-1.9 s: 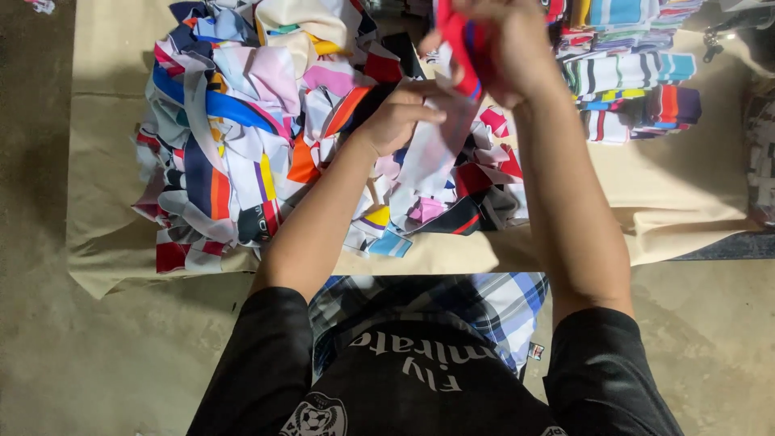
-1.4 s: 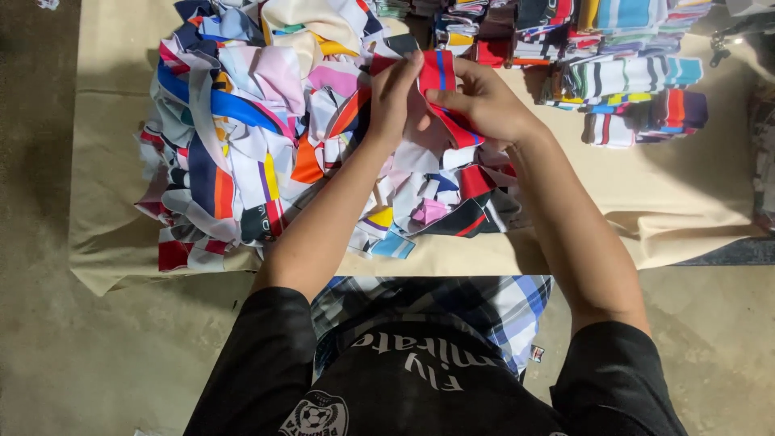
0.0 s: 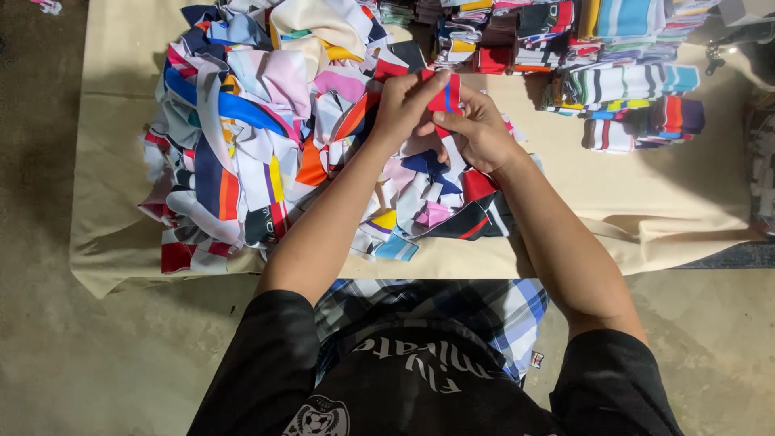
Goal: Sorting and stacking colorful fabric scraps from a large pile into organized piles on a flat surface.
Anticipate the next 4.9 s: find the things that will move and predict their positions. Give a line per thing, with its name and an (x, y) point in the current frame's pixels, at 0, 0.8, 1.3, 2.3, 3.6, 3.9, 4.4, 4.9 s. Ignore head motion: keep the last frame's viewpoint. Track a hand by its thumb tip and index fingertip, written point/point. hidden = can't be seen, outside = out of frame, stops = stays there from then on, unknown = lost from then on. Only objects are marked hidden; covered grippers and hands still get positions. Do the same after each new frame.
red and white fabric strip with blue stripe: (446, 99) (410, 80) (416, 84) (474, 101) (515, 126) (489, 107) (480, 120) (484, 126)
left hand: (439, 76)/(445, 92) (409, 66)/(417, 58) (403, 62)/(410, 56) (395, 56)/(413, 55) (439, 101)/(430, 107) (402, 59)/(406, 61) (397, 77)/(402, 75) (409, 90)/(410, 84)
right hand: (436, 116)/(426, 92) (420, 119)/(432, 106) (433, 111)/(433, 108) (544, 114)/(542, 116) (573, 149)/(573, 141) (575, 138)/(576, 132) (560, 141)/(571, 154) (562, 146)/(561, 135)

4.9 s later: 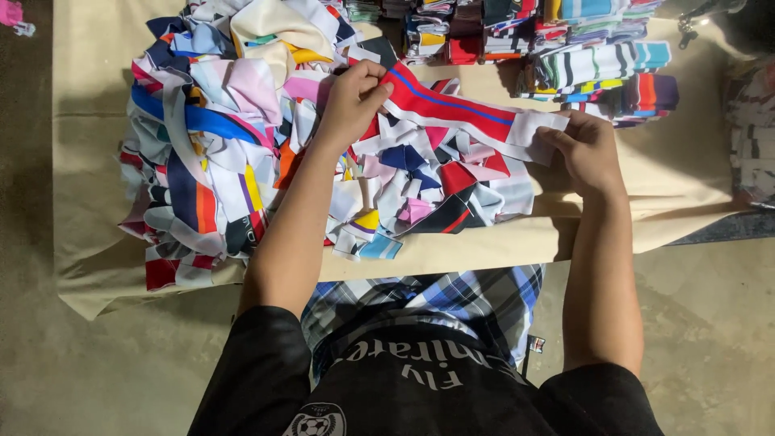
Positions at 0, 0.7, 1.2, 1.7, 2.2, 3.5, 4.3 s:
red and white fabric strip with blue stripe: (466, 117) (424, 97) (416, 91) (410, 96) (429, 98) (423, 112) (420, 103)
left hand: (387, 86)/(388, 80) (402, 92)/(403, 74) (410, 93)/(408, 90) (395, 85)/(396, 81) (382, 75)/(383, 67) (402, 101)/(405, 91) (405, 97)/(405, 96)
right hand: (546, 131)/(545, 121) (436, 80)/(434, 75) (420, 81)/(421, 88) (435, 82)/(427, 78) (485, 61)/(486, 41) (420, 99)/(424, 94) (414, 105)/(421, 69)

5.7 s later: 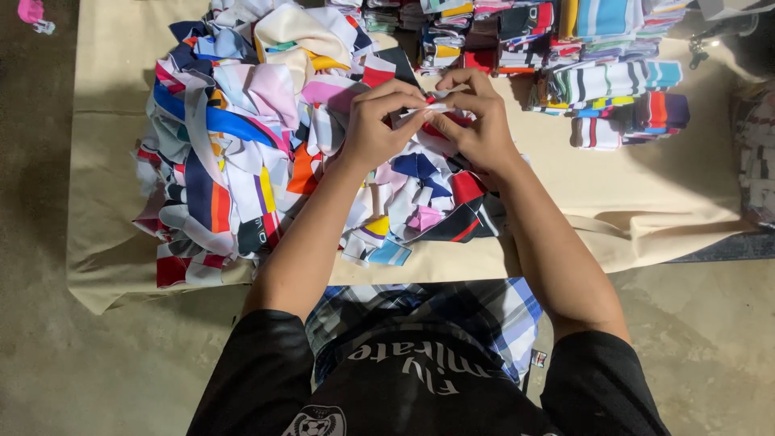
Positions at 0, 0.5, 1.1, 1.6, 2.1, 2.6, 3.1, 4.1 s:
red and white fabric strip with blue stripe: (431, 115) (417, 109) (419, 96) (431, 105) (436, 101) (446, 102) (453, 112) (482, 128)
left hand: (428, 114)/(426, 105) (389, 81)/(392, 77) (373, 68)/(376, 60) (387, 83)/(382, 71) (392, 88)/(397, 77) (401, 102)/(393, 79) (414, 118)/(419, 116) (462, 167)/(475, 161)
right hand: (427, 118)/(434, 114) (420, 137)/(421, 125) (448, 116)/(447, 113) (468, 112)/(466, 115) (479, 96)/(475, 96) (489, 91)/(494, 81) (500, 108)/(494, 104) (496, 105)/(496, 82)

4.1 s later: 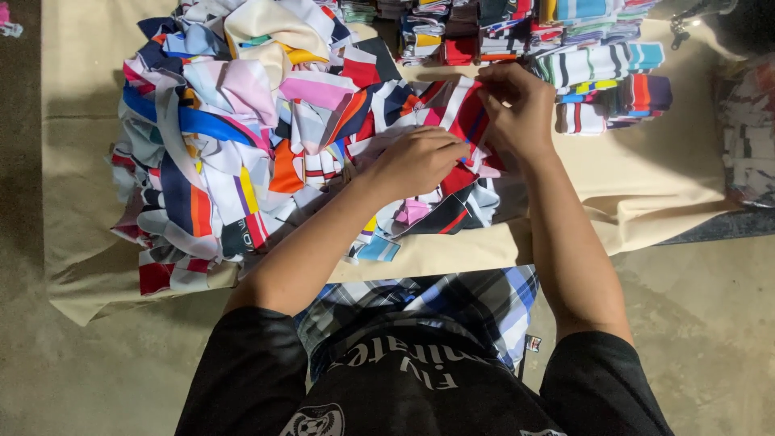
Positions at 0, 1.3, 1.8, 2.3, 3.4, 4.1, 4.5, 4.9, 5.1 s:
red and white fabric strip with blue stripe: (470, 121) (454, 145) (446, 120) (445, 119) (443, 115) (439, 114) (441, 107) (445, 122) (436, 113)
left hand: (451, 161)/(464, 154) (455, 144)/(452, 103) (432, 125)/(439, 101) (435, 118)/(445, 94) (428, 120)/(426, 105) (430, 113)/(433, 101) (430, 106)/(428, 98) (444, 110)/(440, 108) (427, 100)/(426, 107)
right hand: (482, 97)/(482, 74) (467, 134)/(464, 128) (463, 128)/(455, 96) (460, 129)/(444, 89) (453, 118)/(453, 90) (459, 97)/(453, 95) (443, 105)/(442, 95) (439, 116)/(444, 113) (437, 103)/(445, 102)

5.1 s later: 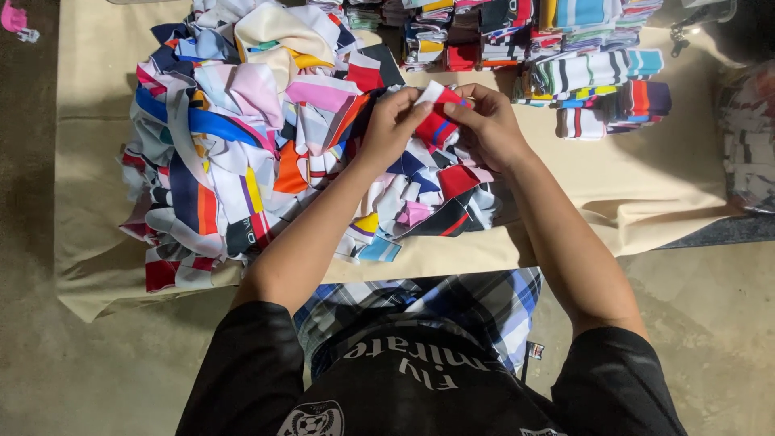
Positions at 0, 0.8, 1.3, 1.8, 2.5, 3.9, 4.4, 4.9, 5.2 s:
left hand: (433, 102)/(431, 109) (437, 107)/(433, 118) (439, 109)/(438, 102) (433, 113)/(433, 103) (434, 118)/(439, 112) (420, 95)/(423, 103) (429, 93)/(425, 116) stops
right hand: (443, 106)/(450, 104) (457, 95)/(446, 107) (447, 106)/(445, 104) (458, 115)/(449, 99) (461, 112)/(451, 109) (436, 118)/(433, 128) (434, 120)/(435, 134) (439, 111)/(438, 117) (442, 105)/(443, 114)

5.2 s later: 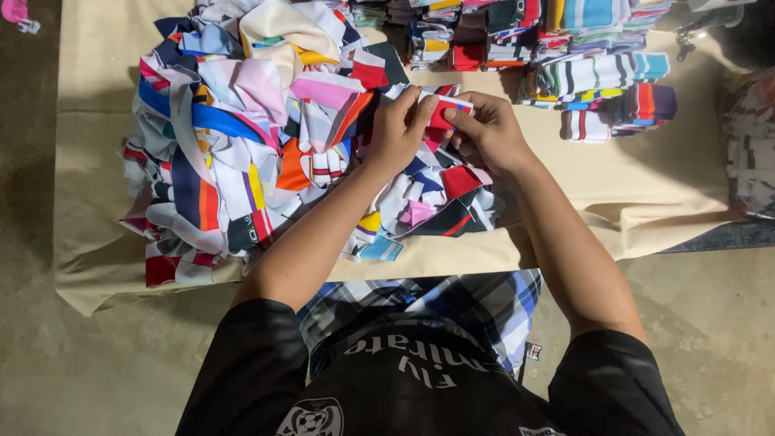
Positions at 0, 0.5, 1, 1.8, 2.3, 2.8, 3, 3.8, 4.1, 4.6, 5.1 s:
left hand: (434, 97)/(422, 119) (439, 103)/(432, 115) (449, 115)/(437, 122) (448, 113)/(435, 122) (446, 112)/(434, 123) (445, 114)/(433, 126) (444, 111)/(432, 126) (446, 112)/(435, 122) (449, 120)/(441, 131) (439, 110)/(439, 131) (437, 107)/(430, 138)
right hand: (444, 104)/(445, 113) (444, 106)/(442, 114) (445, 106)/(443, 108) (442, 113)/(441, 117) (440, 117)/(439, 120) (439, 123)/(437, 124) (439, 121)/(437, 122) (451, 113)/(447, 114) (449, 108)/(442, 116) (446, 108)/(437, 116) (434, 117)/(434, 114)

